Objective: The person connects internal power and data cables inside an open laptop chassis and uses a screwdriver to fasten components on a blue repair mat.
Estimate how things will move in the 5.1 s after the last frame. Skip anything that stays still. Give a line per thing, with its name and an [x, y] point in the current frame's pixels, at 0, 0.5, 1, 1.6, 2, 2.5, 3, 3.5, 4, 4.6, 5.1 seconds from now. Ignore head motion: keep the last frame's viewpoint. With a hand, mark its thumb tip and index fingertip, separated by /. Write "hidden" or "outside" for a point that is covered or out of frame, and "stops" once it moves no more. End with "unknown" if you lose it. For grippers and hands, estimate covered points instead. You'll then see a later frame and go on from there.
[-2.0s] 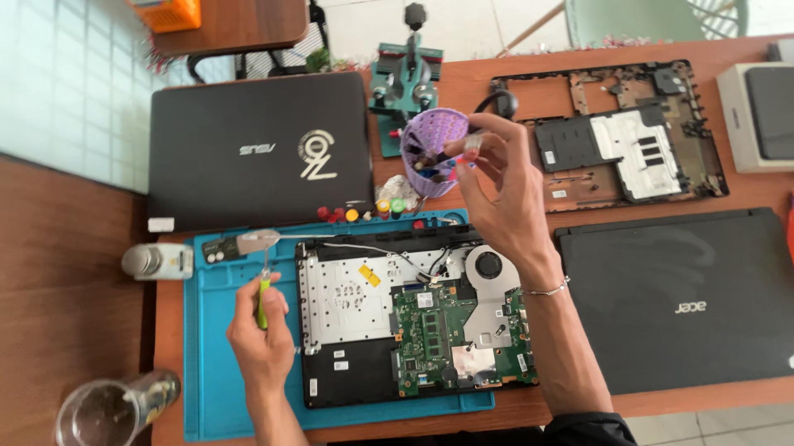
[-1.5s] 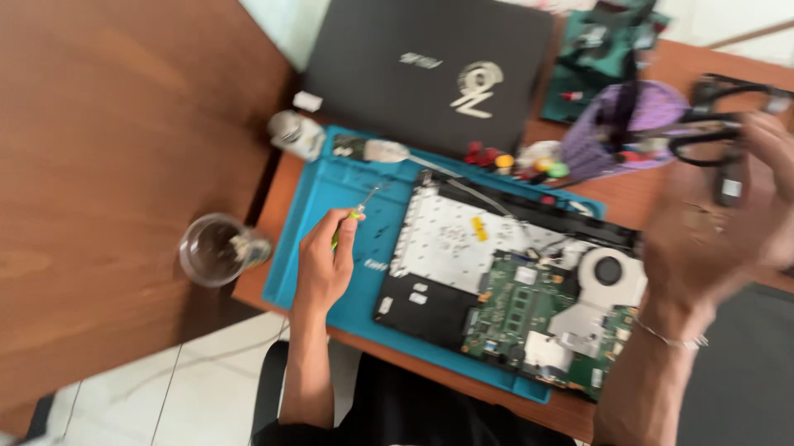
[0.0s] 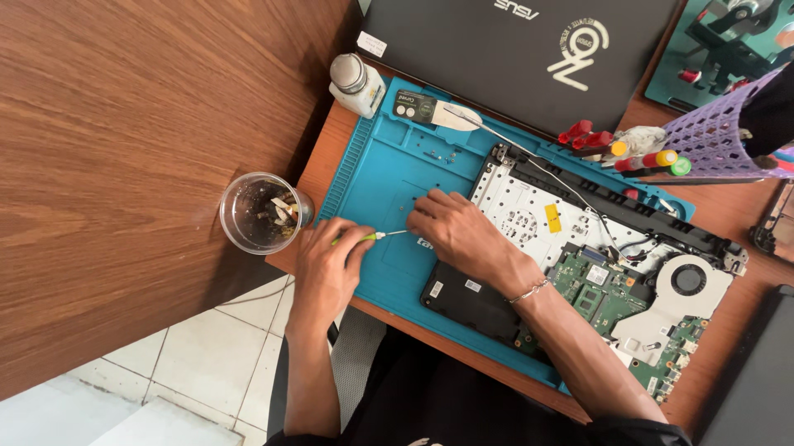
green-handled screwdriver: [372, 237] [367, 226] [387, 204] [414, 169] [390, 197] [375, 212] [379, 207] [383, 199] stops
left hand: [370, 243]/[370, 232] [363, 235]/[360, 224] [386, 211]/[383, 200] [411, 176]/[411, 164] [387, 204]/[386, 194] [372, 218]/[369, 209] [374, 215]/[372, 204] [378, 207]/[377, 197] stops
right hand: [422, 232]/[416, 226] [443, 198]/[439, 193] [455, 168]/[457, 166] [458, 164]/[452, 158] [443, 195]/[438, 175] [434, 203]/[425, 199] [435, 197]/[438, 193] [432, 193]/[444, 184] [440, 195]/[441, 187] [435, 198]/[437, 192] [437, 190]/[441, 182]

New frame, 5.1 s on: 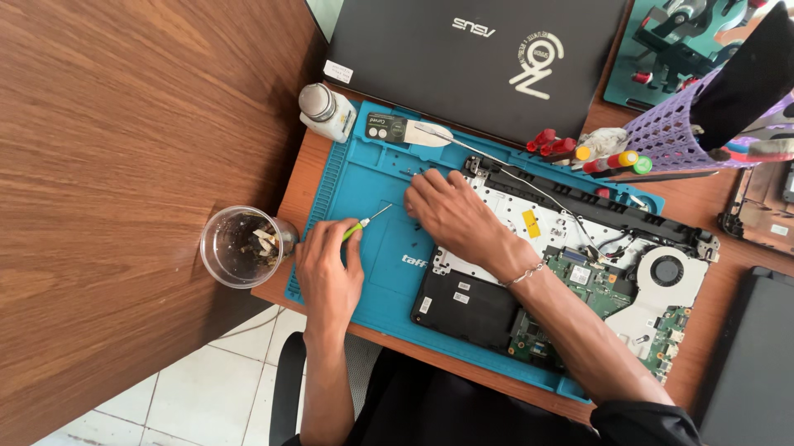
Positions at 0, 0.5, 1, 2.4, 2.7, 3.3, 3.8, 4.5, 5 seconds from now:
green-handled screwdriver: [361, 223] [371, 226] [380, 213] [386, 228] [393, 220] [394, 187] [386, 197] [373, 219] [374, 218]
left hand: [359, 232]/[355, 222] [368, 234]/[365, 223] [376, 219]/[376, 208] [381, 233]/[383, 221] [385, 226]/[387, 215] [388, 197]/[388, 185] [381, 204]/[380, 193] [369, 226]/[369, 215] [369, 226]/[368, 215]
right hand: [416, 209]/[420, 202] [451, 178]/[432, 165] [459, 194]/[443, 179] [445, 206]/[441, 195] [445, 213]/[445, 206] [431, 195]/[428, 178] [435, 187]/[429, 172] [433, 220]/[429, 215] [422, 218]/[427, 214]

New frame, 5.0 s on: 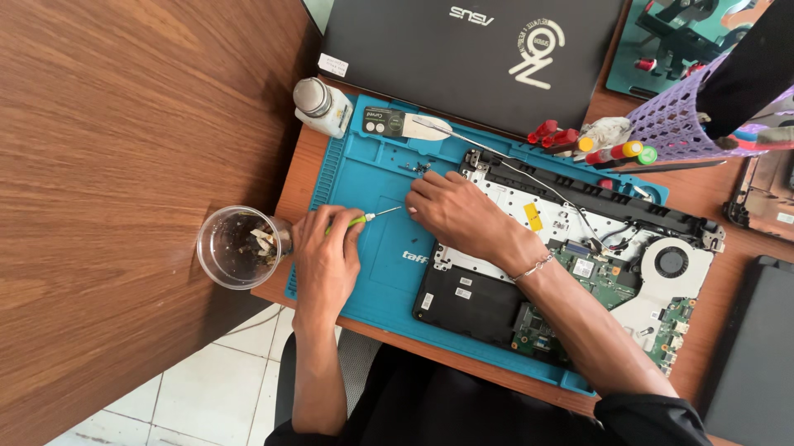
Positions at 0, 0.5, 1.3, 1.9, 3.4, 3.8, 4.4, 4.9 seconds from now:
green-handled screwdriver: [366, 217] [366, 220] [379, 231] [370, 199] [382, 175] [377, 180] [391, 183] [402, 184]
left hand: [361, 225]/[360, 214] [363, 229]/[361, 217] [372, 234]/[374, 225] [365, 206]/[364, 196] [376, 183]/[374, 171] [389, 184]/[376, 159] [412, 191]/[391, 149] [419, 191]/[406, 153]
right hand: [415, 216]/[420, 211] [425, 176]/[422, 169] [427, 210]/[437, 208] [432, 215]/[433, 211] [421, 170]/[424, 164] [436, 173]/[437, 161] [439, 187]/[443, 167] [437, 188]/[435, 164]

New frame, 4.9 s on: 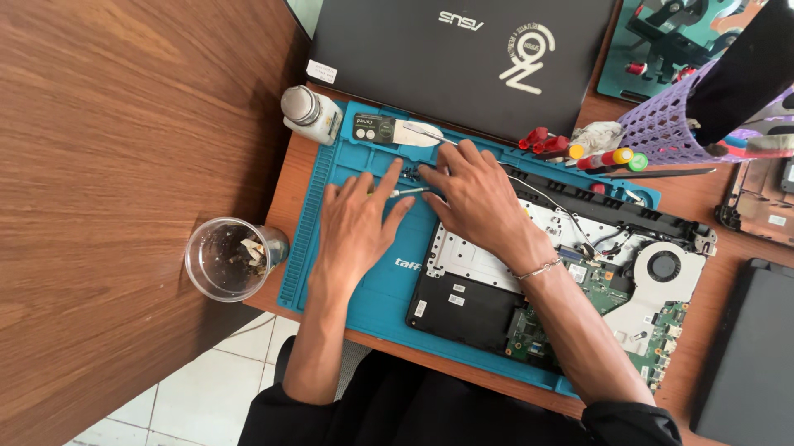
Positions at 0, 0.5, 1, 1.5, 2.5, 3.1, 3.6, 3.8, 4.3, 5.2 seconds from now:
green-handled screwdriver: [392, 193] [384, 198] [392, 201] [379, 188] [377, 193] [386, 192] [363, 187] [357, 187] [358, 194] [365, 176]
left hand: [409, 201]/[396, 163] [397, 204]/[380, 171] [406, 208]/[392, 173] [394, 193]/[375, 157] [396, 199]/[378, 160] [403, 200]/[388, 159] [380, 192]/[363, 159] [376, 190]/[351, 154] [375, 194]/[351, 158] [379, 178]/[357, 138]
right hand: [427, 197]/[424, 174] [425, 192]/[418, 171] [432, 195]/[431, 173] [431, 194]/[428, 173] [432, 192]/[431, 174] [432, 192]/[432, 175] [431, 192]/[432, 174] [430, 192]/[431, 175] [429, 190]/[431, 173] [434, 153]/[437, 140]

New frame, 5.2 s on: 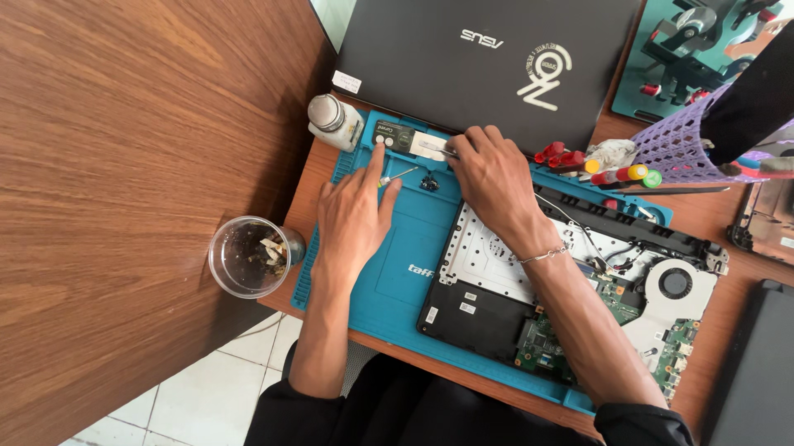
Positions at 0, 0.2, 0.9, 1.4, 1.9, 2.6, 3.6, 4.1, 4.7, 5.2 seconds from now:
green-handled screwdriver: [383, 181] [385, 179] [386, 178] [417, 158] [445, 162] [450, 162] [465, 158] [460, 154] [432, 143] [438, 146]
black and white tweezers packet: [412, 141] [411, 140] [409, 142] [407, 138] [404, 138] [393, 133] [393, 130] [388, 131] [414, 140] [392, 132]
thin metal tweezers: [452, 155] [450, 155] [453, 156] [471, 160] [485, 167] [497, 169] [530, 172] [521, 168] [506, 163] [514, 164]
left hand: [397, 184]/[377, 143] [397, 184]/[375, 141] [398, 181]/[375, 134] [423, 163]/[425, 137] [443, 164]/[450, 153] [446, 160]/[456, 155] [473, 156]/[479, 155] [471, 155]/[469, 151] [445, 147]/[440, 142] [454, 147]/[449, 142]
right hand: [451, 162]/[455, 149] [452, 162]/[454, 154] [454, 169]/[455, 151] [489, 214]/[502, 172] [533, 220]/[558, 180] [540, 216]/[559, 188] [547, 218]/[565, 193] [534, 211]/[551, 185] [535, 211]/[554, 185] [544, 211]/[564, 185]

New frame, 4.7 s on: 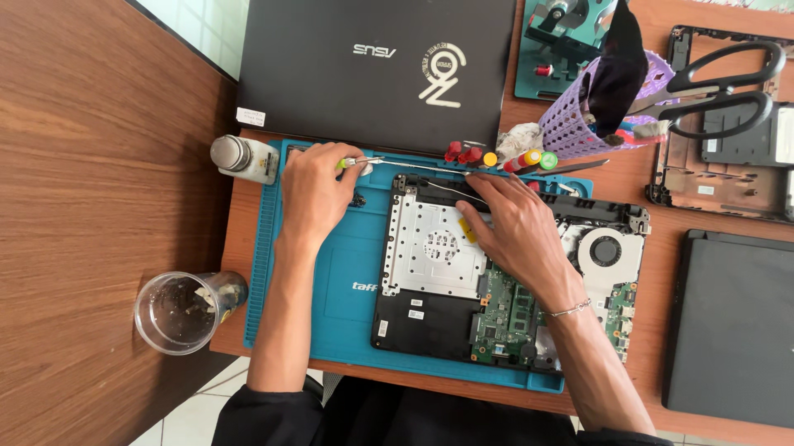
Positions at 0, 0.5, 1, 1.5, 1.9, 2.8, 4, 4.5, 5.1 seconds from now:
green-handled screwdriver: [350, 161] [357, 162] [370, 167] [378, 177] [380, 176] [327, 174] [325, 169] [314, 174] [339, 156]
black and white tweezers packet: [333, 161] [309, 159] [313, 157] [309, 160] [310, 159] [336, 160] hidden hidden [342, 170]
thin metal tweezers: [419, 166] [427, 165] [436, 166] [433, 168] [435, 167] [415, 167] stops
left hand: [363, 162]/[358, 158] [373, 160]/[367, 156] [375, 170]/[384, 157] [383, 181]/[396, 164] [383, 182]/[400, 165] [338, 173]/[332, 151] [333, 175]/[332, 171] [319, 179]/[319, 175] [332, 163]/[338, 158]
right hand: [460, 205]/[472, 175] [468, 202]/[482, 173] [472, 203]/[485, 175] [455, 204]/[459, 172] [452, 202]/[457, 170] [447, 201]/[451, 170] [441, 204]/[446, 174] [423, 204]/[425, 172] [408, 204]/[409, 172]

